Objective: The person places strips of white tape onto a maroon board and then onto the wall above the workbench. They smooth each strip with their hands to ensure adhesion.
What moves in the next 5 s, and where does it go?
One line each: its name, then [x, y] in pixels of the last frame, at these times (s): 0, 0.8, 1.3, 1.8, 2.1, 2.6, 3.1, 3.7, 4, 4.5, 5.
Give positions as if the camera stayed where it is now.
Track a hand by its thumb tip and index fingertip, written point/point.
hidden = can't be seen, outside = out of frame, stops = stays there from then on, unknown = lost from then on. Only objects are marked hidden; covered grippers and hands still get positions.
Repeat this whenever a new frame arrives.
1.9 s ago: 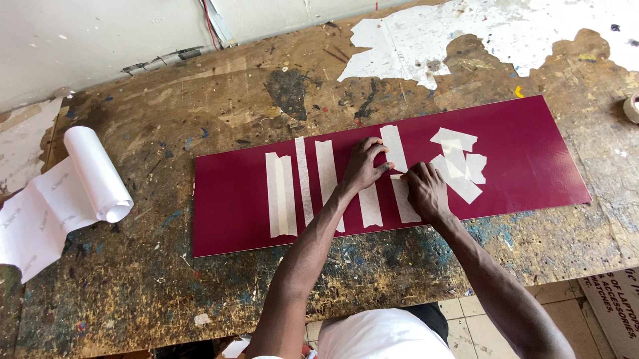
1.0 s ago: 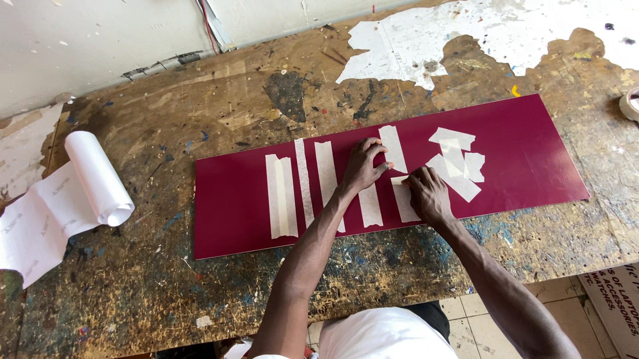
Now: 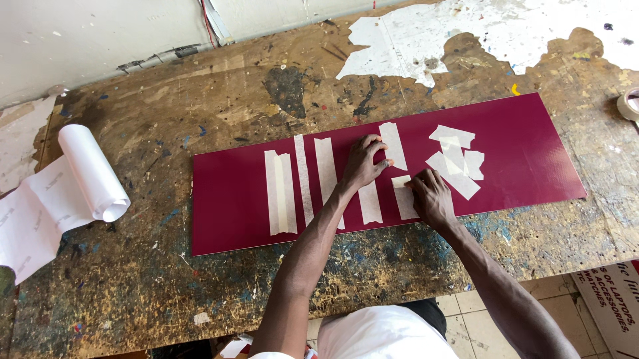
right hand: [415, 188]/[410, 187] [416, 191]/[410, 190] [417, 194]/[411, 193] [418, 197]/[413, 195] [419, 200]/[414, 197] [420, 202]/[414, 199] [421, 204]/[414, 201] [422, 208]/[415, 204] [423, 209]/[417, 205] [425, 212]/[418, 208] [425, 214]/[420, 210]

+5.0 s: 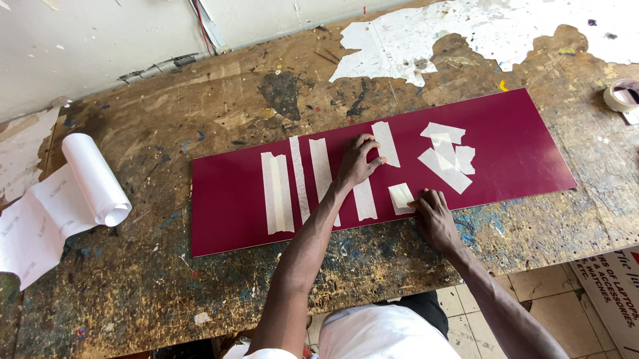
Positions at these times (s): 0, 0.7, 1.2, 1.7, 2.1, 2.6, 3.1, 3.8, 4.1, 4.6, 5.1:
short strip of masking tape: [401, 198] [402, 199] [402, 200] [402, 200] [403, 200] [404, 201] [404, 202] [405, 205] [406, 206] stops
right hand: [418, 209]/[413, 205] [420, 213]/[414, 209] [421, 213]/[414, 210] [421, 213]/[415, 213] [421, 216]/[416, 214] [420, 213]/[417, 213] [421, 217]/[417, 215] [423, 220]/[419, 219] [426, 220]/[421, 221] [426, 224]/[423, 224] [427, 229]/[424, 230]

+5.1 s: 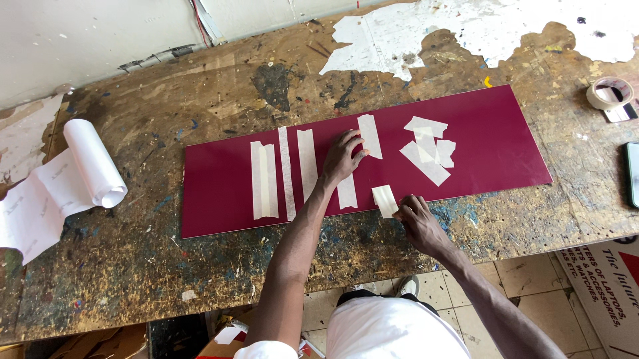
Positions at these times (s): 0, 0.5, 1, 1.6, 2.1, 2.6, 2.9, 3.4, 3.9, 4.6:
short strip of masking tape: [384, 200] [386, 205] [387, 206] [389, 208] [390, 211] [391, 214] [392, 215] [395, 216] [396, 215] [397, 220]
left hand: [369, 151]/[364, 141] [369, 152]/[364, 143] [369, 152]/[363, 143] [369, 151]/[362, 142] [369, 151]/[362, 142] [369, 152]/[361, 142] [369, 151]/[361, 142] [369, 151]/[361, 141] [376, 174]/[362, 142] [373, 170]/[360, 148]
right hand: [403, 218]/[400, 218] [400, 221]/[401, 223] [405, 222]/[404, 223] [406, 223]/[405, 223] [409, 228]/[407, 231] [411, 233]/[409, 235] [413, 234]/[412, 235] [417, 234]/[415, 234] [418, 233]/[418, 231] [418, 239]/[418, 239]

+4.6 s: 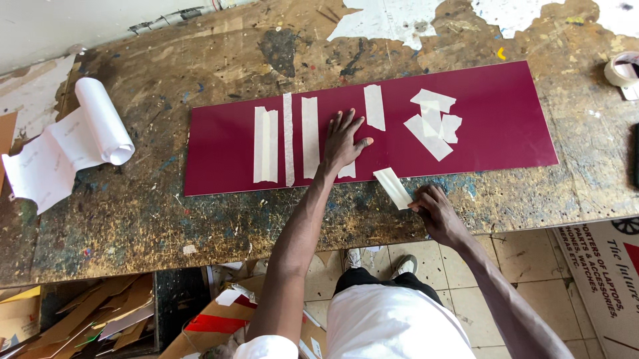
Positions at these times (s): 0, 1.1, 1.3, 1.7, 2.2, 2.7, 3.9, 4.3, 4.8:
short strip of masking tape: [393, 188] [395, 192] [396, 193] [396, 193] [424, 213] [414, 179] [372, 154] [359, 147] [347, 137]
left hand: [374, 140]/[363, 118] [373, 140]/[362, 118] [373, 140]/[362, 119] [373, 140]/[362, 118] [375, 139]/[365, 117] [418, 192]/[411, 155] [365, 156]/[367, 139] [359, 152]/[357, 132] [340, 141]/[340, 122]
right hand: [412, 208]/[412, 208] [417, 212]/[415, 211] [417, 213]/[415, 211] [419, 211]/[416, 210] [435, 210]/[432, 205] [424, 183]/[426, 182] [378, 153]/[385, 150] [361, 151]/[362, 151] [354, 133]/[355, 136]

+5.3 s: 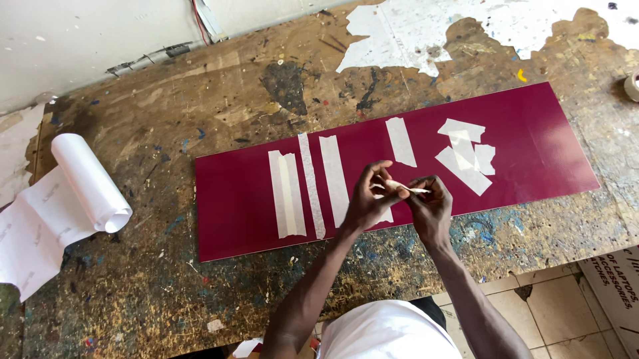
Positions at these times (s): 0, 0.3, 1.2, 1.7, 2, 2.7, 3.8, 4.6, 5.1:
short strip of masking tape: [406, 188] [410, 185] [403, 173] [400, 171] [395, 174] [396, 173] [389, 170] [389, 165] [404, 168]
left hand: [407, 193]/[390, 163] [385, 175]/[381, 170] [391, 170]/[386, 155] [389, 171]/[380, 153] [380, 168]/[370, 157] [385, 167]/[379, 153] [363, 157]/[369, 141] [370, 159]/[364, 147] [377, 162]/[377, 155]
right hand: [397, 188]/[409, 190] [411, 181]/[421, 184] [411, 171]/[429, 176] [384, 170]/[389, 174] [384, 175]/[387, 176] [383, 174]/[388, 180] [397, 173]/[395, 176] [409, 167]/[409, 164] [422, 171]/[422, 159]

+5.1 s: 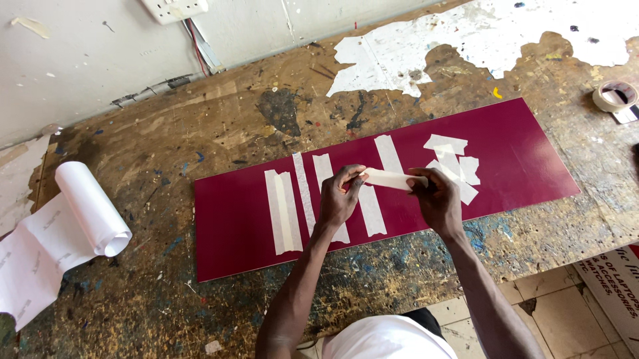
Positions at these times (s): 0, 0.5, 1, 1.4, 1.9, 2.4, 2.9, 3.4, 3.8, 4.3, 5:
short strip of masking tape: [391, 179] [398, 129] [393, 21] outside outside outside outside outside outside outside hidden
left hand: [365, 175]/[365, 168] [371, 137]/[363, 127] [359, 40]/[357, 32] outside outside outside outside outside outside outside [391, 188]/[381, 167]
right hand: [408, 181]/[408, 170] [424, 128]/[421, 124] [419, 21]/[416, 16] outside outside outside outside outside outside [384, 30]/[379, 4] [391, 204]/[385, 182]

